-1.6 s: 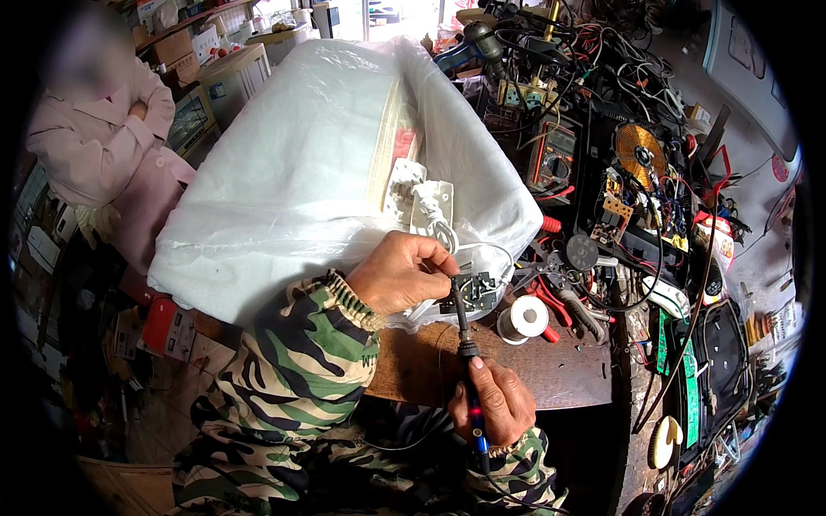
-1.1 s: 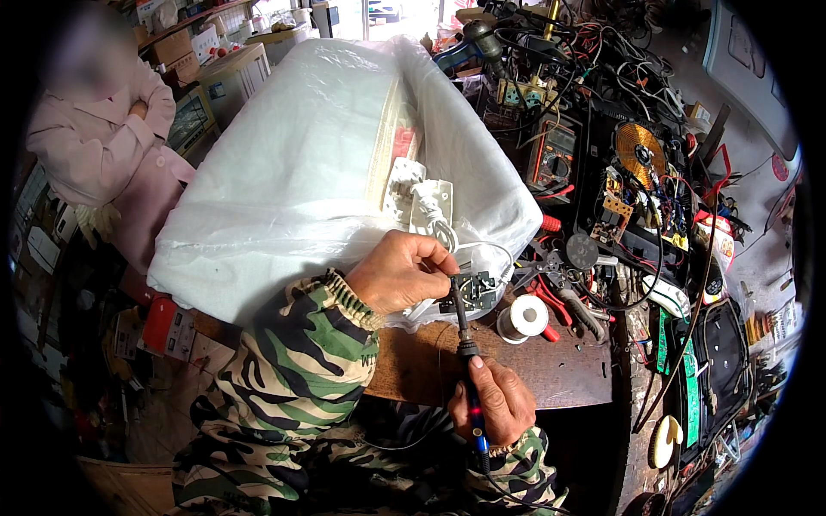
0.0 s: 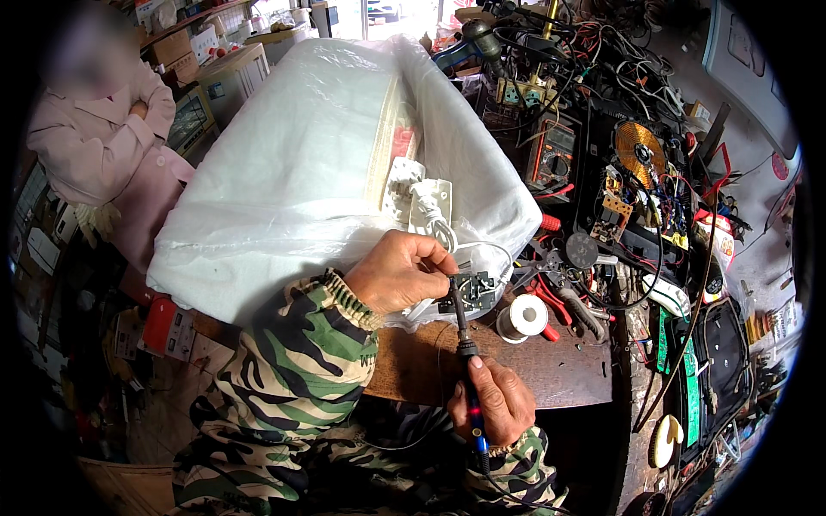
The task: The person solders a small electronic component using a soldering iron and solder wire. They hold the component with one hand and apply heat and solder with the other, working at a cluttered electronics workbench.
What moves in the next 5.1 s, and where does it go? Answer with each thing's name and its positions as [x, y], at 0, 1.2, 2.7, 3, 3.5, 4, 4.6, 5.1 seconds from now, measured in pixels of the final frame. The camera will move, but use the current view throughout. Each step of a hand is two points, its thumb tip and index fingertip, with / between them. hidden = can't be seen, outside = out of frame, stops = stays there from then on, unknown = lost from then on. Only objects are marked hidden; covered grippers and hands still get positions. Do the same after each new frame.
blue soldering iron: [470, 368] [534, 364] [539, 363] [541, 362] [541, 366] [549, 359] [548, 349] [548, 350]
strand of solder wire: hidden [435, 273] [441, 283] [444, 284] [439, 270] [449, 269] [453, 284] [454, 285]
right hand: [466, 386]/[474, 357] [513, 379]/[553, 351] [511, 384]/[553, 360] [513, 385]/[555, 359] [519, 393]/[563, 361] [527, 380]/[568, 351] [532, 366]/[563, 337] [533, 366]/[564, 340]

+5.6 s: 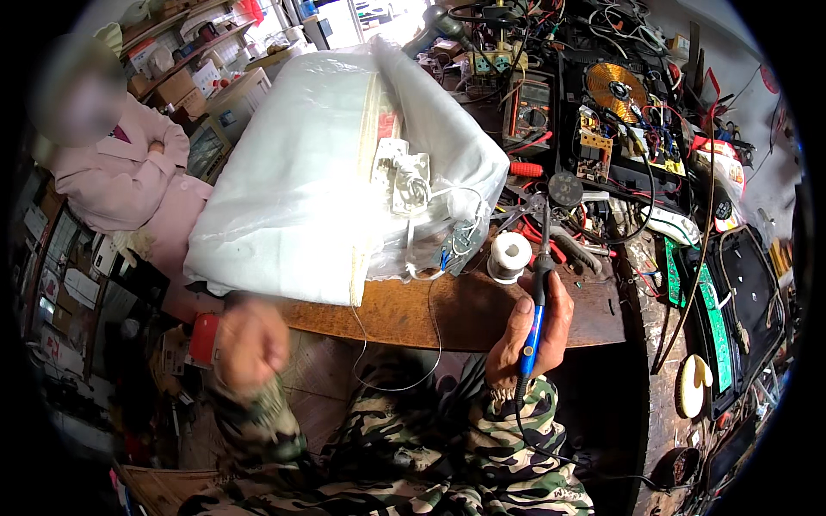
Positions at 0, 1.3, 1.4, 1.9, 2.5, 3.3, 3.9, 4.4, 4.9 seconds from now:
blue soldering iron: [541, 285] [515, 329] [514, 331] [483, 339] [484, 337] [534, 245] stops
strand of solder wire: [387, 390] [441, 344] [442, 344] [437, 339] [428, 349] [426, 250] [429, 248] [437, 259] [457, 265]
left hand: [257, 314]/[272, 340] [422, 342]/[418, 342] [424, 344]/[420, 343] [429, 353]/[428, 332] [401, 354]/[414, 360] [424, 252]/[419, 263] [422, 247]/[421, 245] [440, 264]/[432, 259] [462, 271]/[455, 268]
right hand: [525, 301]/[555, 274] [466, 355]/[507, 325] [466, 357]/[505, 326] [463, 348]/[469, 337] [463, 352]/[464, 334] [509, 269]/[525, 228] stops

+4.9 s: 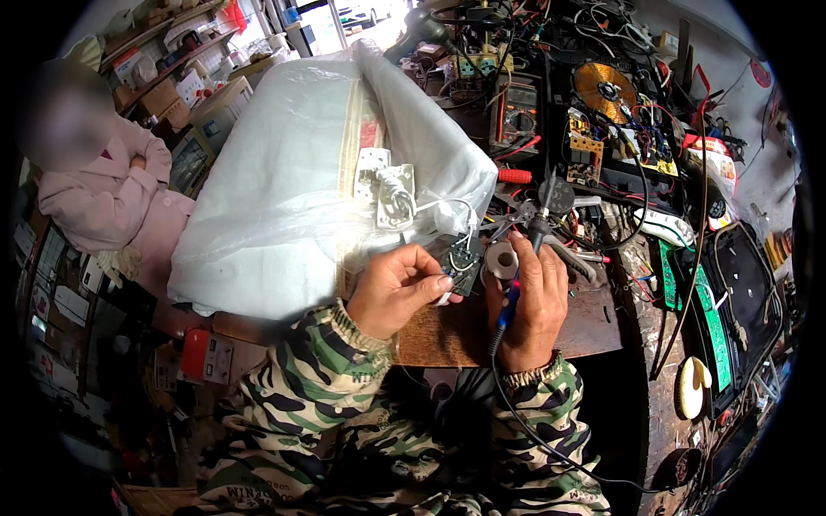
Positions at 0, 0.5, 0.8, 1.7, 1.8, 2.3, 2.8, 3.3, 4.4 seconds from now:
blue soldering iron: [528, 250] [523, 255] [516, 266] [552, 315] [543, 316] [493, 335] [495, 332] [499, 333] [524, 332]
strand of solder wire: [444, 279] [446, 286] [441, 289] [432, 293] [444, 308] [453, 323] [453, 325] [443, 322] [447, 310]
left hand: [450, 285]/[442, 282] [447, 287]/[439, 283] [441, 287]/[435, 282] [427, 289]/[422, 284] [435, 308]/[429, 300] [449, 328]/[439, 319] [446, 328]/[438, 320] [429, 346]/[429, 314] [441, 302]/[434, 298]
right hand: [501, 278]/[519, 235] [502, 285]/[514, 242] [497, 291]/[503, 258] [536, 349]/[557, 304] [510, 344]/[540, 307] [453, 346]/[482, 328] [463, 334]/[483, 326] [471, 338]/[497, 328] [510, 350]/[525, 313]

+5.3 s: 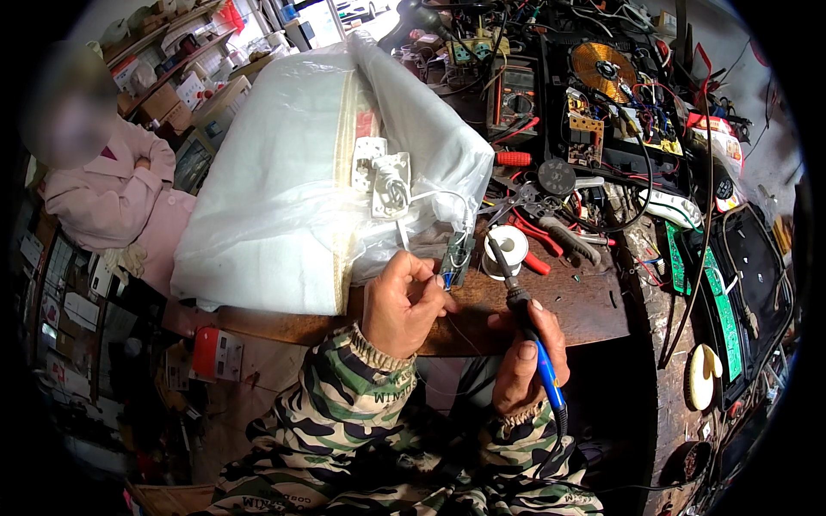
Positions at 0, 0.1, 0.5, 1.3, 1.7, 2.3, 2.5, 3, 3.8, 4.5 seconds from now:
blue soldering iron: [527, 321] [527, 321] [533, 310] [413, 174] [399, 157] [580, 246] [569, 288] [528, 364] [604, 292] [578, 289]
strand of solder wire: [447, 315] [446, 316] [453, 315] [449, 308] [439, 306] [448, 319] [444, 316] [448, 298] [458, 289] [451, 287]
small circuit board with wires: [456, 261] [457, 259] [462, 259] hidden hidden [468, 316] [462, 319] [473, 321] [480, 319] [480, 319]
bundled white power cord: [392, 187] [392, 187] [392, 187] [408, 192] [472, 210] [571, 243] [558, 277] stops
left hand: [436, 280]/[429, 281] [434, 278]/[429, 278] [441, 277]/[434, 276] [450, 310]/[445, 291] [446, 301]/[440, 278] [462, 305]/[454, 294] [462, 305]/[454, 295] [462, 305]/[457, 294] [470, 297]/[467, 291] [456, 292]/[458, 288]
right hand: [526, 345]/[535, 300] [528, 344]/[535, 300] [523, 329]/[534, 292] [410, 229]/[396, 178] [403, 184]/[380, 156] [569, 254]/[571, 227] [547, 291]/[553, 273] [510, 403]/[541, 343] [625, 276]/[594, 274] [584, 273]/[582, 282]

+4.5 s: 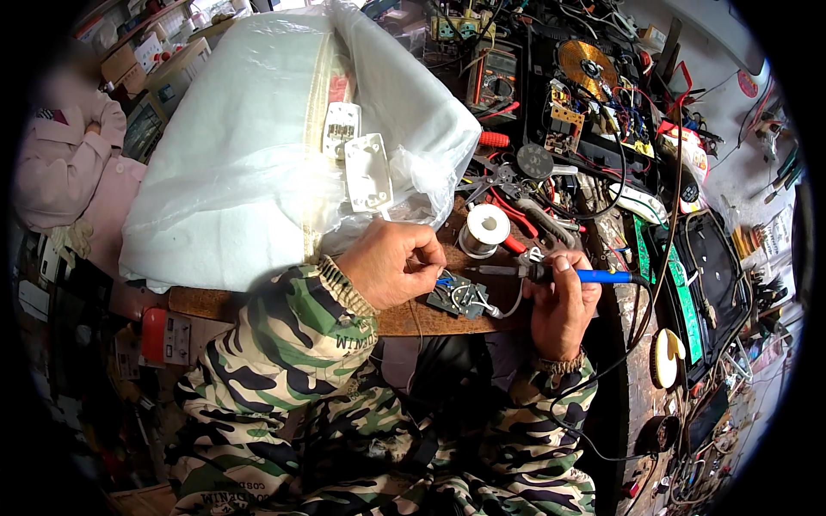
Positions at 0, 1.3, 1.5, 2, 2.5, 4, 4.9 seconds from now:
right hand: [564, 258]/[561, 266] [547, 261]/[546, 269] [545, 262]/[545, 268] stops

